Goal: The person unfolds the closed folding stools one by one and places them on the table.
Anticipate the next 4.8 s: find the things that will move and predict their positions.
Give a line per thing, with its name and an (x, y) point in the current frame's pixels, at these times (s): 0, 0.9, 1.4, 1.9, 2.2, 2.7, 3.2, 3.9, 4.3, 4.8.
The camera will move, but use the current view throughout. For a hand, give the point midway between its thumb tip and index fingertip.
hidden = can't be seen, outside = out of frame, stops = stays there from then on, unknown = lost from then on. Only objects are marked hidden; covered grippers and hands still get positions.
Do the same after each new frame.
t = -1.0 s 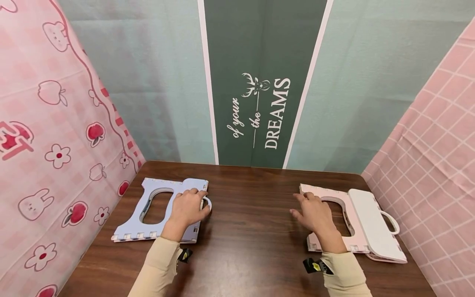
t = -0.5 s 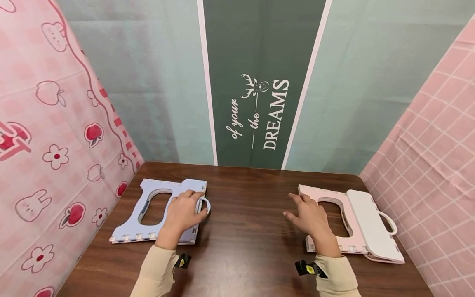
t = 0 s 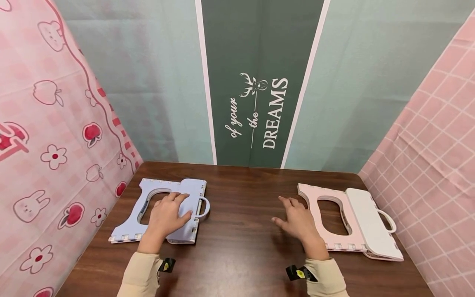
left hand: (192, 205) (171, 211) (162, 213) (153, 217) (150, 221) (141, 224) (138, 228) (133, 232) (128, 234) (128, 234)
right hand: (282, 210) (261, 219) (250, 222) (239, 225) (232, 224) (219, 228) (208, 225) (199, 226) (195, 229) (194, 229)

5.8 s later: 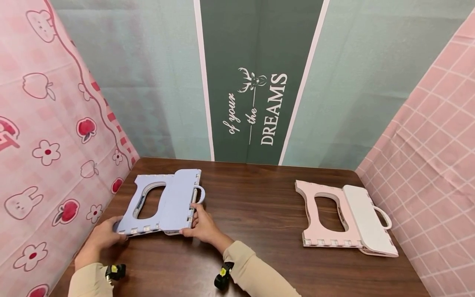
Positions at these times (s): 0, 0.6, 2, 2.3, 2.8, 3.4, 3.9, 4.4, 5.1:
blue and white folding stool: (163, 203) (164, 202) (174, 200) (173, 199) (176, 197) (180, 194) (182, 193) stops
left hand: (124, 230) (126, 230) (138, 229) (136, 229) (140, 227) (147, 227) (150, 226) (152, 225) (157, 226)
right hand: (188, 221) (192, 220) (201, 220) (200, 219) (202, 217) (204, 213) (205, 211) (204, 209) (203, 206)

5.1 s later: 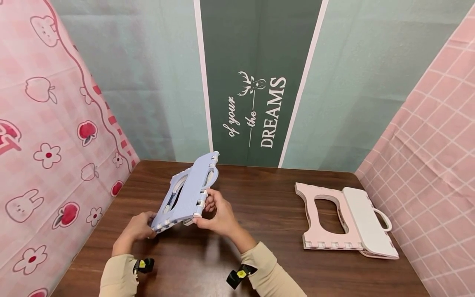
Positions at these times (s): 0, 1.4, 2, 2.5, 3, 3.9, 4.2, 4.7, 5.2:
blue and white folding stool: (186, 193) (193, 189) (195, 188) (197, 185) (197, 183) stops
left hand: (157, 229) (168, 229) (175, 231) (182, 231) (187, 232) (194, 232) (194, 232) (195, 231) (196, 226)
right hand: (203, 208) (203, 202) (205, 196) (204, 193) (201, 191) (196, 188) stops

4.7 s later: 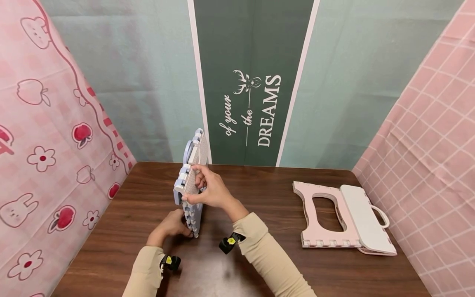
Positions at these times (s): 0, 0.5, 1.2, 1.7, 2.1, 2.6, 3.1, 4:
left hand: (194, 231) (195, 226) (195, 219) stops
right hand: (191, 185) (191, 185) (191, 184) (190, 183) (196, 195) (198, 206) (195, 212) (199, 214)

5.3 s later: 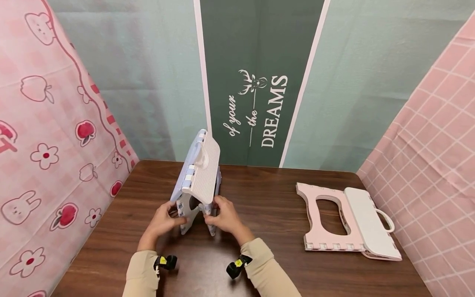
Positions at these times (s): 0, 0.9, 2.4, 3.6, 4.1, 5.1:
left hand: (188, 215) (185, 215) (180, 214) (182, 213) (176, 210) (165, 201)
right hand: (212, 215) (219, 215) (221, 213) (221, 212) (224, 209) (227, 193)

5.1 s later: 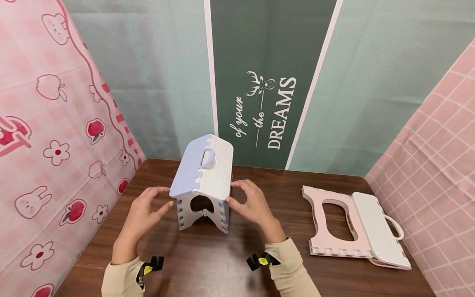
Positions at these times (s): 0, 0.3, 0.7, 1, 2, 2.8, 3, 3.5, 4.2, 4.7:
left hand: (171, 200) (176, 196) (187, 191) (194, 188) (197, 190) (198, 192) unknown
right hand: (233, 194) (226, 193) (215, 190) (209, 188) (210, 189) (211, 191) (211, 191) (209, 190) (217, 194) (232, 195)

